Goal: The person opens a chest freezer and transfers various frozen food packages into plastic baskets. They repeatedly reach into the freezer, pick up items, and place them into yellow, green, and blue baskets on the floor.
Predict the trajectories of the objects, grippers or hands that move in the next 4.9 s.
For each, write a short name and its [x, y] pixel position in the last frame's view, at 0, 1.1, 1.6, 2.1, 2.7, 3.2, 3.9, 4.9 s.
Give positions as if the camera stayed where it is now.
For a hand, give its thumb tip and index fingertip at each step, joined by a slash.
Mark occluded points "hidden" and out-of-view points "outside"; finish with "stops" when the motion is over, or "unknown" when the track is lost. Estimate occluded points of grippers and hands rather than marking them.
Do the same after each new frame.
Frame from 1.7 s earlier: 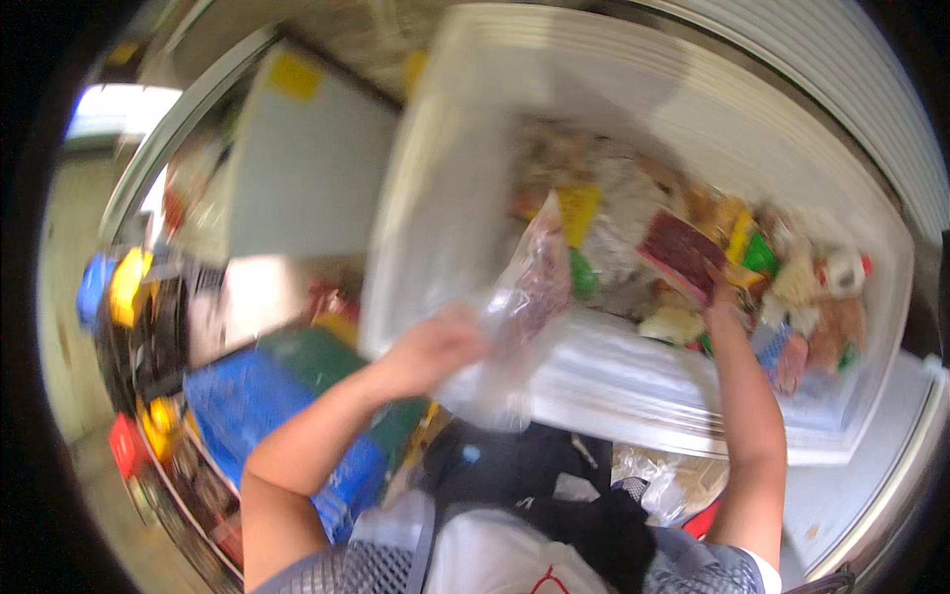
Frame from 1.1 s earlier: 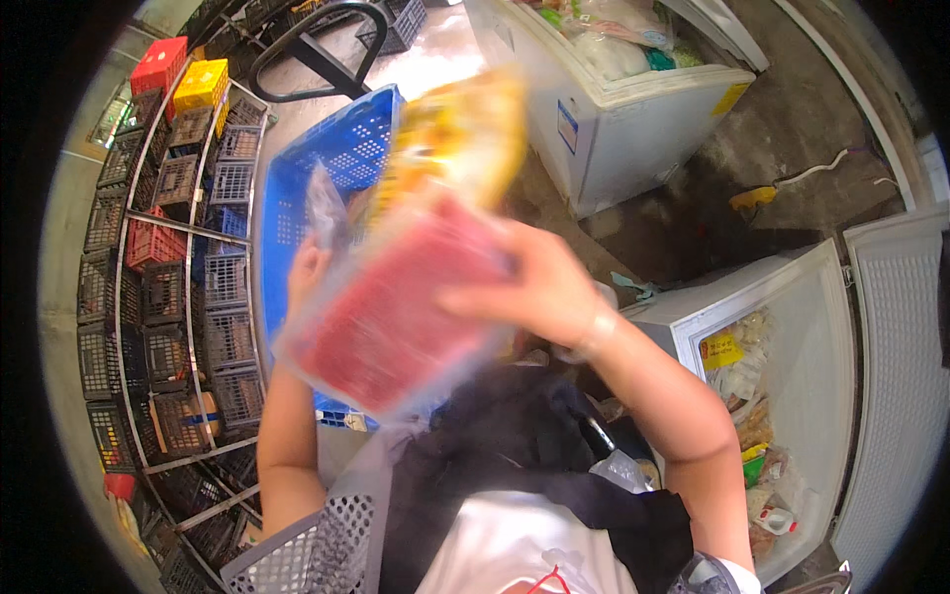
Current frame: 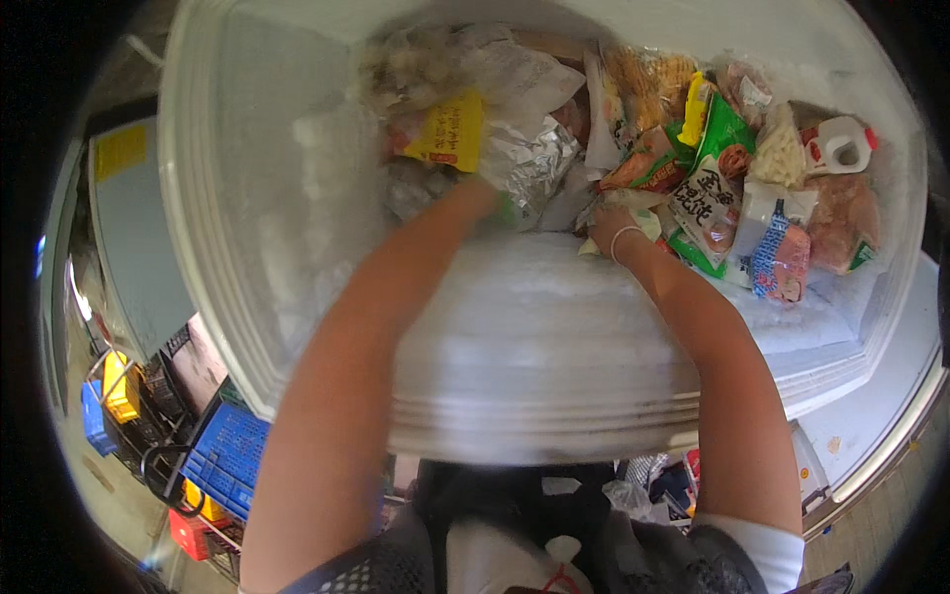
silver foil bag: [525, 163] [210, 541] [287, 526] hidden hidden hidden hidden hidden
pale cream and green food packet: [626, 215] [404, 345] [271, 500] hidden hidden hidden hidden hidden
pink meat bag with green label: [842, 223] [842, 223] [842, 223] [842, 223] [842, 223] [842, 223] [842, 223] [844, 188]
left hand: [494, 217]/[480, 201] [208, 550]/[185, 513] [288, 521]/[283, 512] [269, 421]/[244, 396] [455, 326]/[459, 298] [463, 317]/[473, 291] [466, 373]/[474, 356] [741, 199]/[726, 184]
right hand: [611, 243]/[600, 234] outside [277, 552]/[258, 529] [690, 385]/[707, 366] [725, 319]/[730, 307] [730, 322]/[732, 313] [752, 351]/[752, 347] [850, 201]/[857, 201]

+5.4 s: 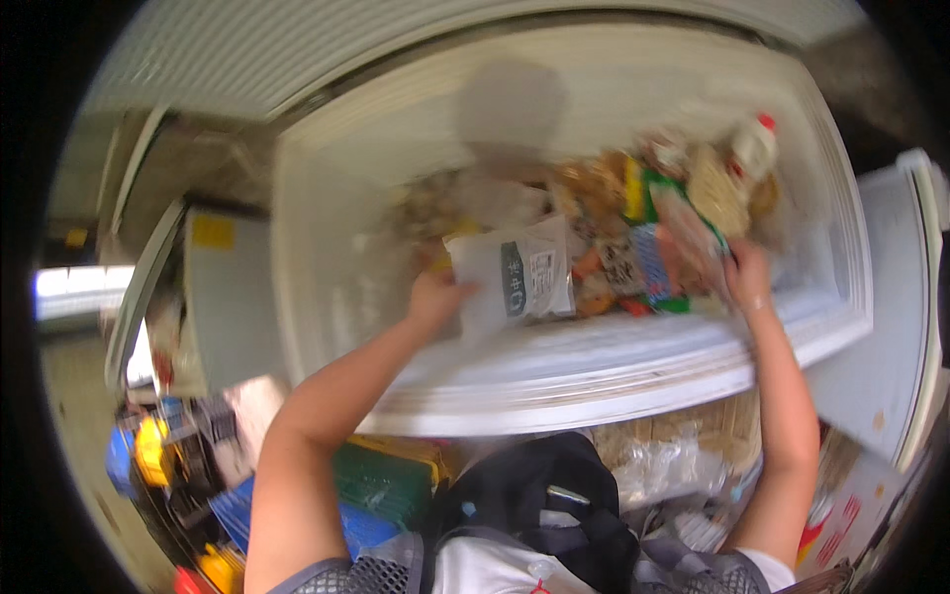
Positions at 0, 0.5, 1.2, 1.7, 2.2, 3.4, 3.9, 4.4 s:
white pouch with teal label: [512, 278] [211, 570] outside stops
pink meat bag with green label: [692, 238] [241, 558] hidden hidden hidden hidden hidden hidden
pink packet with blue checkered end: [662, 263] [662, 263] [662, 263] [664, 253] [554, 315] [309, 581] hidden hidden
wonton packet with black characters: [616, 267] [616, 267] [616, 267] [616, 267] [617, 245] [244, 570] hidden hidden
left hand: [475, 283]/[470, 283] outside/[235, 587] [287, 546]/[273, 543] [464, 344]/[458, 313] [524, 323]/[527, 288] [334, 587]/[319, 587] [380, 447]/[363, 429] [524, 326]/[522, 301]
right hand: [727, 257]/[722, 245] [238, 555]/[217, 561] [376, 397]/[374, 393] [689, 235]/[706, 224] [587, 279]/[579, 279] [286, 593]/[289, 588] [521, 319]/[524, 314] [694, 213]/[683, 213]

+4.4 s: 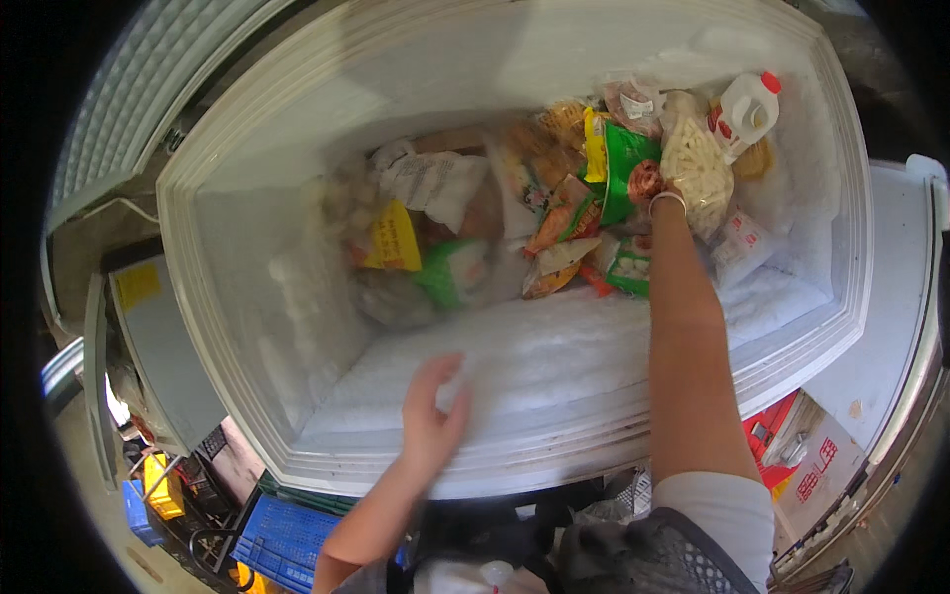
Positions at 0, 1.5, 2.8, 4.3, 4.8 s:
clear bag of pale strips: [695, 166] outside hidden hidden hidden
small meat bag with white label: [632, 105] outside hidden hidden hidden
red and green snack packet: [564, 217] [564, 217] [564, 217] outside [324, 590]
white and light blue packet: [514, 215] hidden [519, 209] outside [376, 593]
left hand: [467, 385]/[459, 358] outside [432, 279]/[426, 260] outside [320, 561]/[310, 551]
right hand: [669, 173]/[655, 170] outside [523, 226]/[527, 233] outside [395, 370]/[404, 364]

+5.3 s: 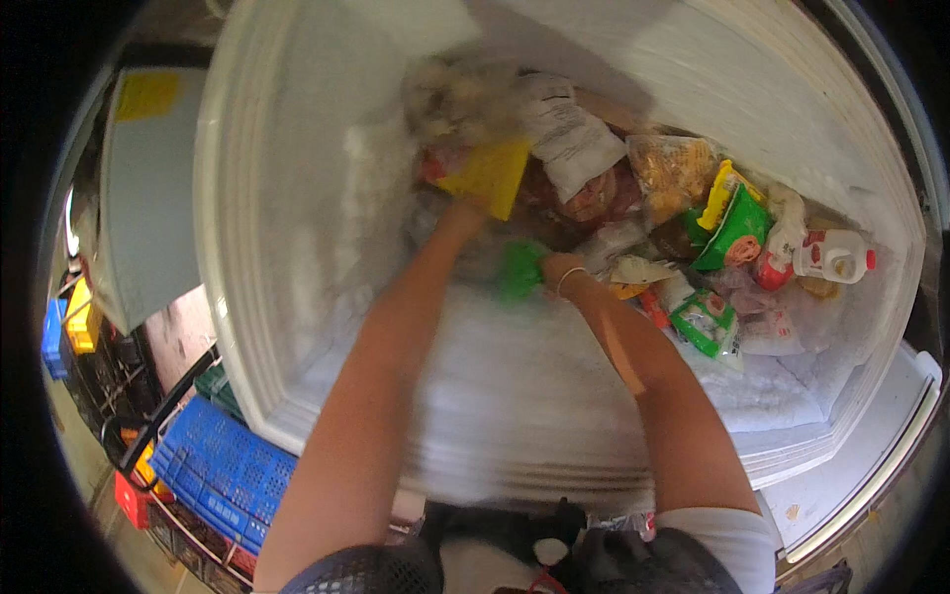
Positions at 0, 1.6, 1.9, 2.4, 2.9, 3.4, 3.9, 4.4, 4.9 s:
yellow food packet: [484, 174] [280, 532] [278, 532] hidden hidden hidden hidden hidden outside
green and white dumpling bag: [522, 267] [189, 552] [211, 517] [232, 518] stops
clear bag of pale balls: [460, 101] hidden hidden hidden [485, 107] [433, 262] [407, 276] [405, 338] outside
dark red food bag: [586, 198] [586, 198] [586, 198] [586, 198] [586, 198] [586, 198] [572, 197] [597, 239] [649, 343]
left hand: [489, 215]/[477, 204] [315, 541]/[308, 530] [308, 536]/[306, 530] [255, 529]/[244, 528] [356, 374]/[337, 340] [424, 320]/[430, 284] [445, 346]/[441, 342] [441, 350]/[441, 340] outside
right hand: [546, 285]/[547, 264] [168, 588]/[155, 568] [217, 549]/[213, 531] [428, 313]/[425, 308] [535, 105]/[540, 106] [477, 265]/[465, 264] [590, 155]/[586, 139] [574, 237]/[570, 224] [689, 304]/[676, 292]

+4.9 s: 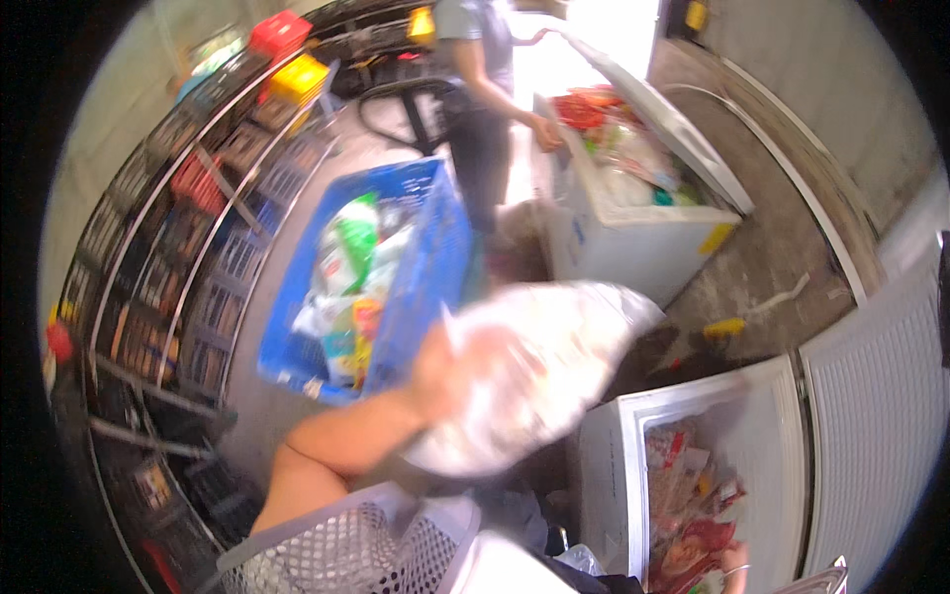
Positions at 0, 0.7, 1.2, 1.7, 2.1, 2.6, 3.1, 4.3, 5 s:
clear bag of pale balls: [527, 371] [341, 344] [507, 296] hidden hidden hidden hidden hidden hidden
dark red food bag: [695, 552] [424, 170] [368, 210] stops
white french fries bag: hidden hidden hidden [668, 486] [661, 482] [690, 500] [688, 481] [338, 302] [342, 298]
red and white bag of balls: [668, 445] [668, 445] [668, 445] [668, 445] [668, 445] [668, 445] [653, 445] [403, 193] hidden
left hand: [491, 345]/[508, 344] [386, 382]/[388, 378] [424, 355]/[553, 372] [665, 450]/[681, 427] [623, 458]/[635, 445] [674, 517]/[677, 515] [666, 507]/[666, 504] [371, 379]/[364, 333] [587, 435]/[604, 409]
right hand: [714, 551]/[715, 545] [411, 225]/[418, 225] [638, 457]/[641, 469] [665, 493]/[663, 493] [682, 453]/[688, 448] [682, 490]/[676, 488] [641, 461]/[651, 459] [465, 175]/[461, 165] [692, 495]/[690, 496]

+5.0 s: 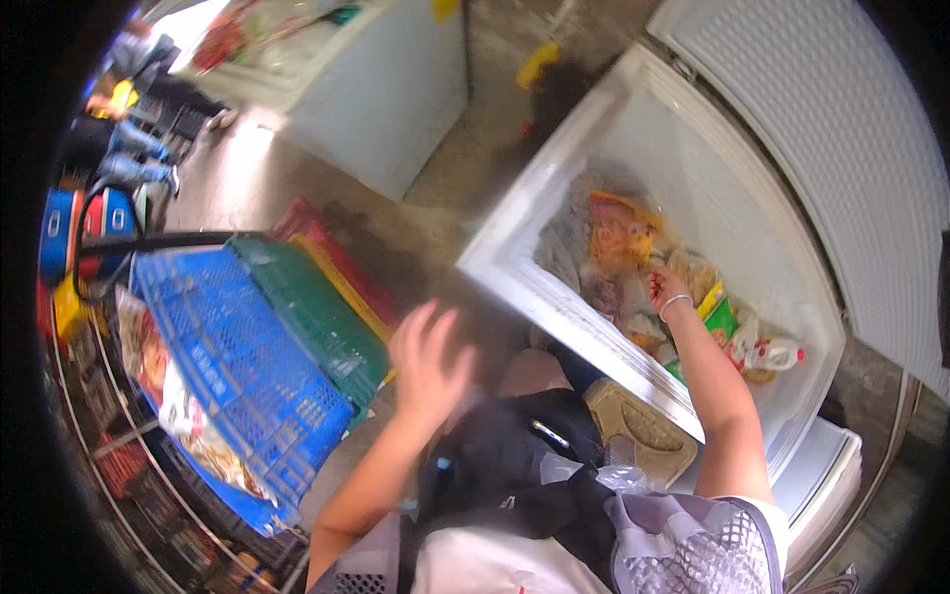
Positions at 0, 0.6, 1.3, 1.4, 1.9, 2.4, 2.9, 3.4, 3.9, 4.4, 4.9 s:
white french fries bag: [200, 428] [200, 428] [200, 428] [200, 428] [215, 443] [204, 446] [204, 446] [204, 446] [204, 446] hidden hidden
frosty white plastic bag: [564, 245] [553, 264] [663, 245] [656, 252] [124, 332] [150, 351] [150, 351] [150, 351] [150, 351] [150, 351] hidden
clear bag of pink meat pieces: [606, 290] hidden hidden hidden hidden hidden hidden [602, 300] [612, 295] [629, 308] [207, 431]
left hand: [460, 347]/[444, 310] [536, 274]/[532, 231] [89, 433]/[84, 441] [93, 467]/[92, 480] [259, 452]/[244, 444] [235, 465]/[232, 457] [327, 247]/[319, 212] [556, 325]/[569, 305] [221, 200]/[180, 185] [182, 378]/[145, 332] [221, 480]/[207, 467]
right hand: [650, 257]/[649, 259] [563, 285]/[564, 286] [692, 256]/[699, 266] [688, 263]/[697, 274] [125, 443]/[131, 449] [236, 454]/[213, 401] [611, 304]/[604, 303] [622, 280]/[625, 277] [620, 284]/[623, 278] [637, 323]/[636, 309] [119, 520]/[101, 479]

